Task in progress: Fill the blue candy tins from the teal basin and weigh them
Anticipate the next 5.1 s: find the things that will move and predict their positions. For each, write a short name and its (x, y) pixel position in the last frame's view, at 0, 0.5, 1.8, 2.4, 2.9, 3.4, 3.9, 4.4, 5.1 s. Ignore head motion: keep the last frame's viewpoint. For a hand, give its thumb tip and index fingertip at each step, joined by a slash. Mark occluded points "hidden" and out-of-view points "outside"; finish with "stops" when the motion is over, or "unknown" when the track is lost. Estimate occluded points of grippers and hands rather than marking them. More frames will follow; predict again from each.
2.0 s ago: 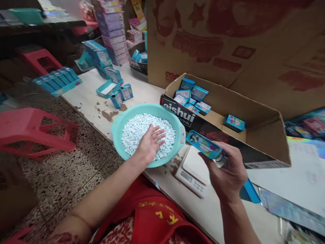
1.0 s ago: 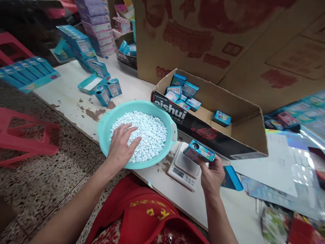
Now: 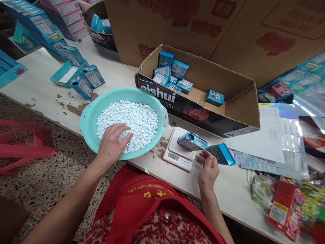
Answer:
blue candy tin: (192, 142) (192, 142) (97, 62) (100, 80) (98, 85) stops
blue candy tin: (221, 154) (221, 154) (221, 154) (218, 148) (208, 152) (189, 136) (189, 123) (156, 121) (138, 118)
left hand: (132, 133)/(131, 130) (132, 138)/(134, 134) (104, 65)/(97, 57) (108, 75)/(104, 73) (134, 117)/(129, 111) (141, 129)/(141, 128) (122, 107)/(123, 109) (113, 103)/(115, 107) (107, 84)/(109, 94)

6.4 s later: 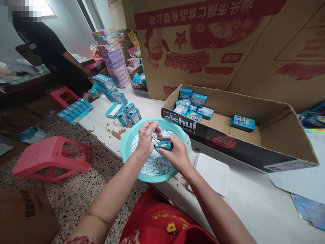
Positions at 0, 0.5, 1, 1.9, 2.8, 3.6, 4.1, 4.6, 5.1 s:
blue candy tin: (164, 145) (164, 144) (177, 143) (166, 144) (164, 146) (165, 146) (211, 157) (219, 165) (219, 165)
left hand: (159, 121)/(157, 126) (159, 122)/(159, 125) (152, 129)/(151, 130) (155, 121)/(151, 124) (159, 120)/(155, 124) (157, 117)/(156, 123) (160, 157)/(160, 147) (162, 166)/(166, 152) (154, 158)/(160, 148)
right hand: (157, 148)/(160, 139) (158, 147)/(162, 139) (169, 144)/(175, 135) (161, 147)/(166, 140) (158, 148)/(163, 141) (161, 149)/(165, 140) (205, 158)/(213, 149) (233, 157)/(241, 146) (235, 128)/(235, 115)

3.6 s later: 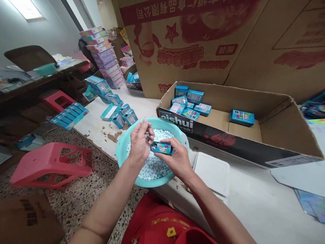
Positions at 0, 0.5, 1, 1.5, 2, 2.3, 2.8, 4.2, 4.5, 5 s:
blue candy tin: (161, 148) (209, 158) (218, 165) stops
blue candy tin: (242, 118) (242, 118) (242, 118) (240, 116) (276, 95) (296, 164) (175, 148) (159, 148) (159, 147) (164, 148)
left hand: (149, 119)/(150, 125) (158, 159)/(157, 149) (160, 169)/(164, 153) (152, 160)/(158, 148) (156, 156)/(158, 150) (160, 149)/(156, 145) (140, 130)/(143, 132) (148, 123)/(149, 128) (151, 123)/(151, 127) (147, 121)/(149, 124)
right hand: (156, 152)/(161, 143) (203, 160)/(211, 149) (233, 156)/(241, 144) (235, 123)/(234, 110) (289, 94)/(278, 105) outside/(317, 154) (168, 147)/(174, 139) (152, 152)/(155, 144) (153, 151)/(155, 143) (158, 151)/(161, 142)

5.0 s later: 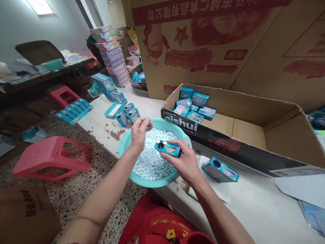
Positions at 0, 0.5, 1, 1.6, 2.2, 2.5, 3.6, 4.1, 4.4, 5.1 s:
blue candy tin: (221, 170) (221, 170) (221, 170) (221, 170) (221, 170) (221, 170) (221, 170) (221, 170) (220, 168) (187, 155)
blue candy tin: (168, 149) (175, 144) (162, 147) (162, 146) (164, 147) (165, 145) (276, 214) stops
left hand: (152, 121)/(153, 124) (163, 155)/(159, 154) (144, 118)/(147, 123) (151, 117)/(151, 126) (157, 115)/(155, 127) (162, 116)/(159, 127) unknown
right hand: (161, 151)/(165, 142) (169, 145)/(173, 136) (157, 150)/(160, 141) (157, 149)/(159, 141) (159, 149)/(160, 141) (159, 148)/(161, 140) (274, 211)/(288, 210) (300, 230)/outside (217, 170)/(225, 163) (183, 161)/(189, 152)

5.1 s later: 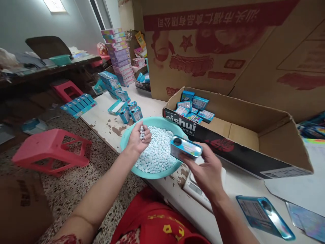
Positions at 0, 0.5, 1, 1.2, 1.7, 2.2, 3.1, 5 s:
blue candy tin: (185, 149) (164, 144) (164, 144) (164, 146) (215, 173) (120, 120) stops
left hand: (145, 121)/(145, 128) (158, 116)/(157, 124) (157, 114)/(157, 123) (152, 113)/(155, 120) (153, 153)/(151, 147) (152, 155)/(151, 150) (154, 158)/(152, 152) unknown
right hand: (182, 153)/(187, 147) (161, 148)/(166, 144) (161, 148)/(165, 145) (162, 149)/(166, 145) (215, 172)/(224, 169) (214, 211)/(226, 206) (205, 215)/(213, 216) (225, 228)/(243, 232)

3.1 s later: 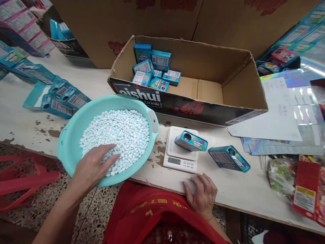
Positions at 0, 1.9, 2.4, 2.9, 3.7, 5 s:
blue candy tin: (229, 159) (229, 159) (227, 157) (216, 156) (191, 138) (183, 130)
right hand: (185, 181)/(192, 179) (202, 186)/(216, 185) (224, 159)/(237, 156) (221, 161)/(220, 153) (209, 150)/(212, 138) (176, 137)/(183, 127)

